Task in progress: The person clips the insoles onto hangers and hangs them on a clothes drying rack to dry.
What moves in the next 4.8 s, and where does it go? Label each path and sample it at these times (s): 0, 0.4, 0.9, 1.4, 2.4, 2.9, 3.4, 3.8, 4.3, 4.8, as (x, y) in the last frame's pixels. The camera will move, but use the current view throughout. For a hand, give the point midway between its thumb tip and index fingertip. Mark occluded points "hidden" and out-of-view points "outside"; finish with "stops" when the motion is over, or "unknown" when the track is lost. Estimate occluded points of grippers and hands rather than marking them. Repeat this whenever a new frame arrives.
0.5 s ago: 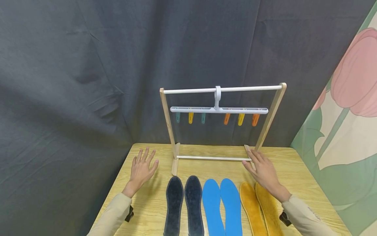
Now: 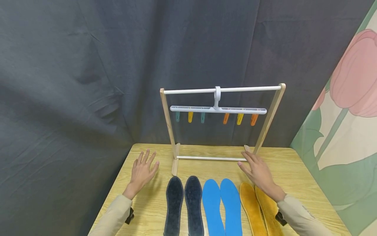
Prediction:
right hand: (245, 158) (241, 159) (236, 160) (233, 156) (223, 153) (220, 151) (217, 148) (214, 146) (209, 144) (204, 141)

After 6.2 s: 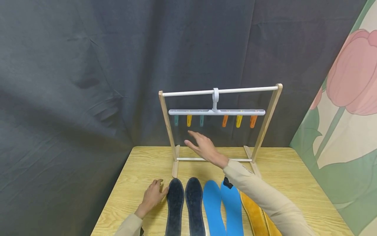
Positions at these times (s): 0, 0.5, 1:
right hand: (191, 137) (188, 133) (186, 129)

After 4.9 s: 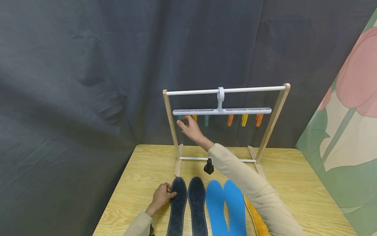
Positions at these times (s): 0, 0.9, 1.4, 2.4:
dark navy insole: (177, 206) (177, 206) (174, 204) (175, 194)
left hand: (178, 191) (177, 190) (175, 187) (176, 172)

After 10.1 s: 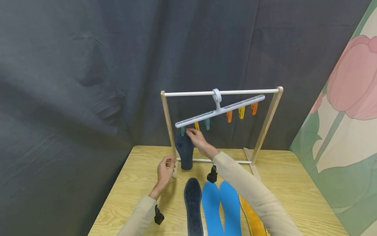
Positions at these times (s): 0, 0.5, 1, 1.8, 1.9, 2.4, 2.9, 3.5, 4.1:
left hand: (179, 160) (183, 167) (186, 172) (189, 178) (189, 178) (190, 181) (190, 185) (190, 191) (192, 194)

